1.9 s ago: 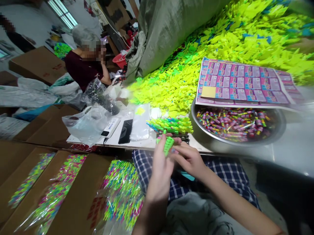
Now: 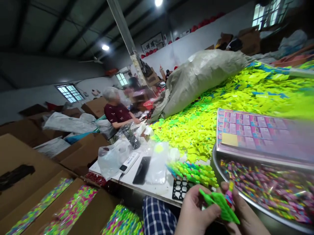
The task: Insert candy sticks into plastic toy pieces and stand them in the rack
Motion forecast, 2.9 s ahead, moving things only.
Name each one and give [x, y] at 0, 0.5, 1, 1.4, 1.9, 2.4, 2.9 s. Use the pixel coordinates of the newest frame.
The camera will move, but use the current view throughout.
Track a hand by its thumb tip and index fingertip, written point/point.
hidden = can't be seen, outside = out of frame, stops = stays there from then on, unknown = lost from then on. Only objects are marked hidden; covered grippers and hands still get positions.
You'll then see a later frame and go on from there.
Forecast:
green plastic toy piece: [220, 205] [212, 193] [220, 194] [225, 201] [226, 210] [223, 234] outside
candy stick with pink label: [230, 195] [243, 194] [248, 196] [248, 191] [247, 199] [227, 211] [228, 218]
left hand: [222, 208]/[212, 197] [215, 193]/[208, 188] [220, 194]/[214, 187] [226, 200]/[223, 195] [229, 210]/[225, 203] [221, 228]/[225, 223] [215, 232]/[220, 232]
right hand: [231, 189]/[221, 189] [238, 185]/[240, 194] [237, 183]/[240, 193] [236, 183]/[237, 192] [238, 190]/[239, 201] [220, 190]/[225, 209] [220, 199]/[224, 216]

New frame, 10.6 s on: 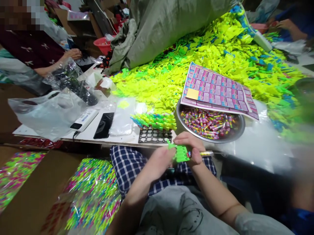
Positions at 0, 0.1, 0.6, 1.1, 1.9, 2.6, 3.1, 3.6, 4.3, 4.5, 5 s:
green plastic toy piece: [180, 153] [181, 152] [180, 149] [165, 149] [153, 148] [153, 145] [141, 132] [144, 133] [145, 129] [145, 127] hidden
candy stick with pink label: [200, 154] [200, 153] [196, 150] [176, 147] hidden hidden hidden hidden hidden hidden hidden
left hand: [178, 148]/[176, 157] [178, 148]/[177, 158] [176, 148]/[176, 155] [164, 148]/[164, 155] [152, 145]/[153, 153] [157, 152]/[159, 150] [147, 133]/[147, 132] [150, 135]/[149, 133] stops
right hand: [193, 149]/[175, 145] [195, 148]/[178, 146] [192, 147]/[181, 140] [180, 140]/[182, 145] [165, 154]/[164, 156] [157, 154]/[153, 155] [164, 159]/[162, 161] [164, 158]/[163, 161] [165, 160]/[163, 163] [165, 163]/[163, 166] [194, 155]/[187, 154]

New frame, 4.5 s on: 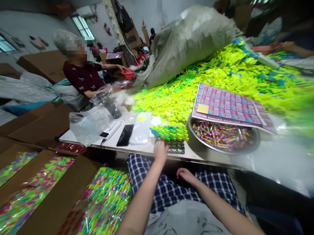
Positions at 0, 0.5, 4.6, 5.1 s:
left hand: [166, 146]/[166, 143] [165, 145]/[165, 143] [144, 99]/[142, 99] [140, 97]/[138, 98]
right hand: [180, 175]/[178, 178] [209, 161]/[202, 161] unknown

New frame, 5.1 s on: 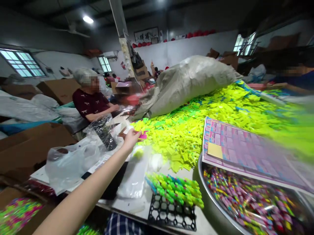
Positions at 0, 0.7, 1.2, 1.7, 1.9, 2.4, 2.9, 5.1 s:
magenta plastic toy piece: [142, 136] outside outside outside outside outside outside hidden
yellow plastic toy piece: [138, 127] outside [169, 210] hidden hidden hidden hidden hidden
candy stick with pink label: hidden [227, 226] outside [225, 195] [220, 234] outside [243, 205] hidden
left hand: [142, 131]/[140, 132] outside/[182, 217] [173, 228]/[167, 216] outside/[167, 234] outside/[178, 233] outside outside unknown

